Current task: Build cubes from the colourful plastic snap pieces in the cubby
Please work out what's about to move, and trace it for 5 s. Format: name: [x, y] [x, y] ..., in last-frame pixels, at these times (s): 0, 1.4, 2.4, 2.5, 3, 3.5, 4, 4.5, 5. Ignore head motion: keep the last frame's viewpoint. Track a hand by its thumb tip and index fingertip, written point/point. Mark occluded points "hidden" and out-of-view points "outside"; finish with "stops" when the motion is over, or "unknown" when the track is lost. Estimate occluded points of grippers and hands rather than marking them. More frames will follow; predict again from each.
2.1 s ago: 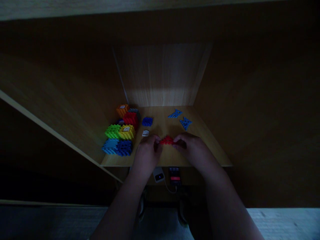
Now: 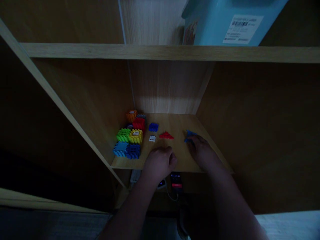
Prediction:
stack of light blue triangle pieces: [190, 135] [185, 140] [176, 147] [176, 146] [178, 146] [178, 146] [178, 150] [177, 149] [177, 147]
left hand: [171, 157]/[171, 159] [180, 156]/[176, 142] [174, 154]/[175, 145] [174, 154]/[175, 145] [172, 153]/[174, 149] [168, 149]/[172, 148] [167, 151]/[172, 146] [168, 152]/[171, 147] [167, 152]/[170, 148]
right hand: [189, 142]/[185, 139] [187, 146]/[183, 145] [180, 151]/[181, 148] [178, 155]/[180, 149] [181, 152]/[181, 149] stops

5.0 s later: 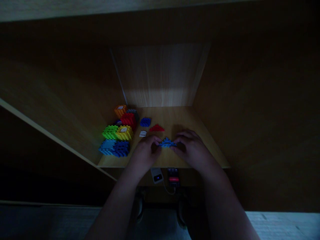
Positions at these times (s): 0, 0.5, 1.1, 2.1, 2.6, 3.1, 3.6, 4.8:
light blue triangle piece: hidden hidden [185, 139] [169, 139] hidden hidden hidden hidden
light blue triangle piece: hidden hidden hidden hidden [192, 137] [189, 136] [186, 136] [168, 139]
right hand: [172, 148]/[173, 144] [174, 144]/[174, 143] [186, 143]/[186, 137] [172, 142]/[170, 139] [168, 143]/[167, 140] [180, 138]/[178, 136] [190, 138]/[189, 135] [171, 143]/[168, 138]

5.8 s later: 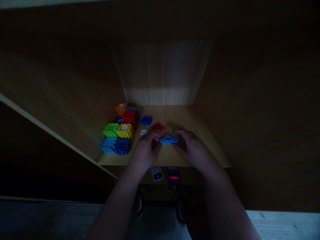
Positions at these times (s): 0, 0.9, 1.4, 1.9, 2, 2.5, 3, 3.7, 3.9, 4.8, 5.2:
stack of light blue triangle pieces: [169, 139] [168, 139] [168, 139] [168, 139] [168, 139] [169, 139] [169, 139] [168, 138] [165, 137] [156, 135] [156, 134]
left hand: [158, 144]/[160, 139] [158, 144]/[160, 139] [158, 143]/[161, 139] [158, 143]/[160, 138] [158, 143]/[160, 139] [159, 142]/[158, 138] [167, 149]/[160, 159] [169, 152]/[161, 161] [170, 155]/[163, 162] [169, 162]/[164, 166] [169, 162]/[164, 167]
right hand: [175, 144]/[173, 134] [178, 143]/[174, 135] [178, 144]/[174, 136] [177, 144]/[174, 136] [177, 144]/[174, 136] [177, 144]/[174, 137] [177, 144]/[174, 136] [176, 143]/[173, 136] [174, 142]/[171, 136] [165, 143]/[162, 134] [167, 145]/[164, 137]

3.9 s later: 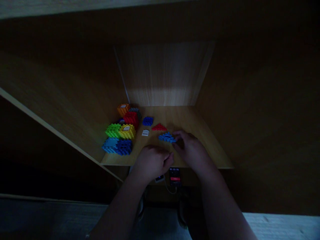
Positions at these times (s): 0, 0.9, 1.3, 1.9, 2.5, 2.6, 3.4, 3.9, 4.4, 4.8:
stack of light blue triangle pieces: [167, 137] [158, 135] stops
left hand: [172, 155]/[164, 163] [171, 163]/[166, 167] stops
right hand: [176, 143]/[172, 136] [167, 143]/[164, 135] [169, 145]/[166, 138] [167, 145]/[163, 141] [166, 144]/[163, 143] [167, 143]/[164, 143] [172, 142]/[169, 145] stops

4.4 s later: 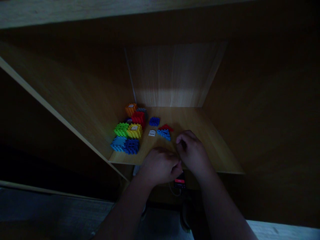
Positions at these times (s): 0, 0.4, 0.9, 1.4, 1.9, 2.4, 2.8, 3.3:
stack of light blue triangle pieces: [165, 134] [165, 134] [165, 134] [165, 134] [165, 134] [165, 134] [162, 133] [176, 118]
right hand: [181, 143]/[178, 145] [181, 143]/[178, 145] [180, 143]/[177, 145] [180, 143]/[177, 146] [180, 143]/[177, 145] [178, 140]/[175, 138] [158, 138]/[160, 124] [174, 116]/[179, 112]

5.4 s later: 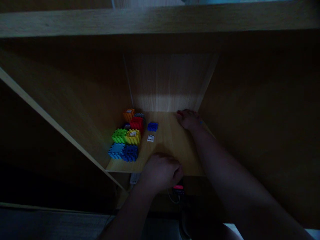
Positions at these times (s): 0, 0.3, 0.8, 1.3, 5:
stack of light blue triangle pieces: [201, 123] [201, 123] [201, 123] [185, 125] hidden

